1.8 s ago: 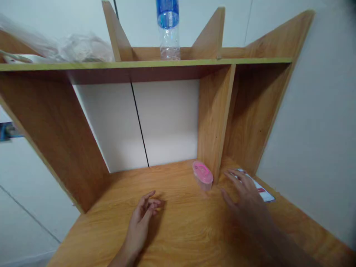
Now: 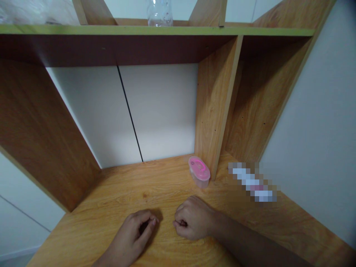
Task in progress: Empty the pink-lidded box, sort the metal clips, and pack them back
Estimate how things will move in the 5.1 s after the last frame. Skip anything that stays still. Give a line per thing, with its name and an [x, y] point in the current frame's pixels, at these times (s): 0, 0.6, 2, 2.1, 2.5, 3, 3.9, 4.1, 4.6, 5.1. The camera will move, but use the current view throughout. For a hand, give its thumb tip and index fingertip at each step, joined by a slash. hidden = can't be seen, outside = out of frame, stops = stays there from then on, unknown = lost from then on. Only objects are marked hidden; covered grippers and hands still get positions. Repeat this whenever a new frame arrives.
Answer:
clear plastic box with hinged lid: [199, 172] [199, 172] [176, 183] [169, 192] [162, 217] [158, 216] [157, 213] [157, 214] [157, 215] [163, 219]
pink oval tray: [199, 168] [199, 168] [176, 178] [169, 189] [162, 214] [158, 212] [157, 210] [157, 210] [157, 211] [164, 221]
left hand: [157, 220]/[156, 232] [158, 219]/[157, 231] [157, 217]/[160, 216] [156, 216]/[157, 204] [164, 233]/[161, 205] unknown
right hand: [179, 226]/[184, 229] [175, 214]/[182, 218] [184, 192]/[174, 178] [179, 206]/[166, 192] [178, 229]/[160, 218] [168, 231]/[162, 210] [171, 223]/[161, 205] [171, 223]/[160, 204] [174, 222]/[160, 206] [176, 210]/[169, 205]

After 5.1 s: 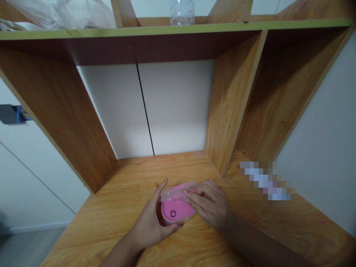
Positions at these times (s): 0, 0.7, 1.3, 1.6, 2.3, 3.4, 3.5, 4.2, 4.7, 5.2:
clear plastic box with hinged lid: [178, 205] [178, 203] [177, 203] [177, 203] [177, 201] [180, 194] [176, 195] [174, 189] [179, 181] [180, 182]
pink oval tray: [179, 208] [178, 200] [177, 199] [178, 199] [178, 197] [157, 195] [149, 191] [136, 188] [135, 192] [138, 190]
bunch of small hair ties: hidden [183, 197] [182, 196] [182, 197] [182, 195] [161, 194] [153, 189] [137, 189] [136, 197] [139, 206]
left hand: [180, 224]/[166, 180] [175, 220]/[165, 179] [172, 217]/[168, 188] [173, 217]/[168, 187] [175, 214]/[169, 187] [150, 203]/[154, 186] [140, 195]/[147, 183] [121, 176]/[138, 171] [129, 180]/[138, 177] [135, 182]/[142, 179]
right hand: [189, 199]/[184, 194] [184, 212]/[181, 184] [183, 209]/[179, 188] [182, 211]/[179, 189] [181, 212]/[179, 186] [178, 221]/[181, 180] [179, 214]/[179, 180] [186, 196]/[179, 194] [187, 191]/[185, 190] [188, 191]/[186, 189]

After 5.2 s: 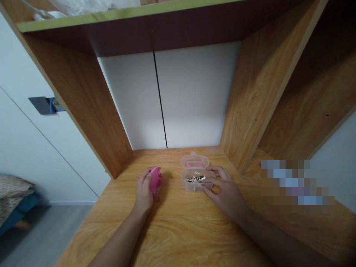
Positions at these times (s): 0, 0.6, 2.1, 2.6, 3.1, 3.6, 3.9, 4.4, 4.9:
clear plastic box with hinged lid: [196, 176] [196, 176] [188, 184] [180, 183] [179, 186] [196, 168] stops
pink oval tray: [155, 180] [143, 175] [138, 179] stops
left hand: [152, 172]/[158, 170] [139, 169]/[144, 165] [184, 201]/[178, 170] [178, 194]/[178, 177] [170, 191]/[179, 183] [165, 188]/[176, 175] [171, 190]/[182, 185] unknown
right hand: [205, 185]/[202, 184] [205, 185]/[202, 184] [197, 200]/[192, 177] [196, 204]/[183, 195] [193, 206]/[178, 202] [204, 182]/[204, 162] [206, 178]/[198, 167] [207, 172]/[199, 164] [208, 171]/[202, 160]

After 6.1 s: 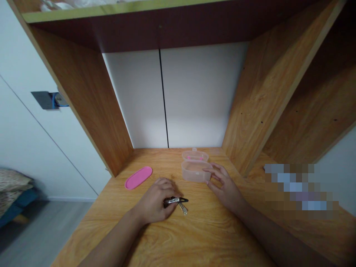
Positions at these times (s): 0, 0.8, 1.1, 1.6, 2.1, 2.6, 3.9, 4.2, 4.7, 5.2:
white hair clip: [173, 200] [173, 200] [173, 200] [173, 200] [173, 200] [173, 200] [185, 209] [187, 208] [195, 210] [194, 212]
left hand: [177, 203]/[185, 200] [170, 188]/[177, 185] [156, 181]/[164, 178] [154, 181]/[162, 179] [167, 187]/[173, 187] [170, 206]/[178, 191] [176, 191]/[181, 190] [177, 191]/[179, 189] [156, 203]/[164, 199] [167, 219]/[165, 208]
right hand: [208, 180]/[204, 170] [207, 180]/[205, 169] [208, 180]/[208, 175] [209, 179]/[207, 171] [210, 178]/[208, 162] [212, 182]/[205, 172] [195, 210]/[187, 208] [198, 209]/[191, 208] [205, 209]/[197, 205] [197, 218]/[181, 207]

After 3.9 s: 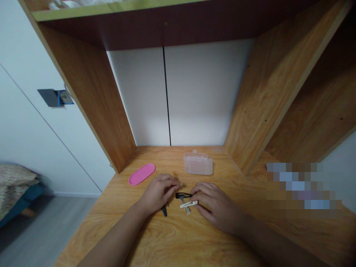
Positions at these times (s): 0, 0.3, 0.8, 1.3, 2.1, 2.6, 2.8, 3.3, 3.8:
black hair clip: [184, 195] [184, 195] [184, 195] [183, 196] [193, 190] [191, 196] [191, 196] [194, 186] [199, 174]
black hair clip: [165, 211] [165, 211] [164, 208] [166, 206] [190, 191] [189, 197] [190, 197] [194, 186] [198, 174]
white hair clip: [189, 204] [191, 203] [199, 205] stops
left hand: [179, 187]/[184, 186] [180, 188]/[182, 186] [159, 199]/[168, 195] [171, 214]/[168, 204] [188, 187]/[191, 191] [193, 202]/[196, 184] [190, 202]/[195, 183] [185, 195]/[190, 176] [178, 184]/[181, 173]
right hand: [197, 206]/[190, 203] [200, 205]/[194, 204] [207, 206]/[200, 202] [200, 214]/[184, 203] [207, 193]/[198, 189] [199, 201]/[192, 199] [198, 202]/[192, 200] [203, 186]/[198, 186] [207, 175]/[204, 175]

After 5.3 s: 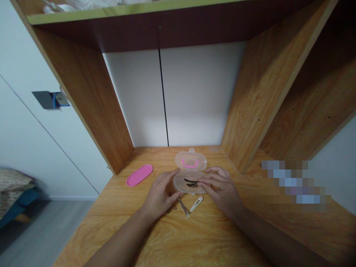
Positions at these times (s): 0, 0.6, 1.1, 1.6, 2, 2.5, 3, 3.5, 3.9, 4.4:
clear plastic box with hinged lid: [190, 177] [186, 174] stops
white hair clip: [196, 204] [196, 204] [196, 204] [195, 205] [195, 204] [184, 217] [190, 207] [193, 211] [189, 201] [192, 199]
silver hair clip: [184, 208] [184, 208] [184, 208] [184, 208] [184, 208] [182, 206] [191, 210] [195, 213] [189, 202] [195, 202]
left hand: [182, 192]/[180, 171] [179, 188]/[176, 169] [176, 185]/[175, 170] [176, 185]/[177, 171] [176, 186]/[175, 168] [172, 178]/[169, 166] [171, 178]/[170, 168] [169, 176]/[168, 168] [169, 181]/[172, 175] [188, 203]/[188, 206]
right hand: [199, 183]/[197, 182] [203, 180]/[197, 178] [198, 195]/[191, 195] [200, 209]/[191, 204] [196, 207]/[191, 207] [186, 215]/[182, 216] [192, 203]/[188, 205] [190, 215]/[185, 206] [194, 202]/[183, 200] [198, 204]/[192, 204]

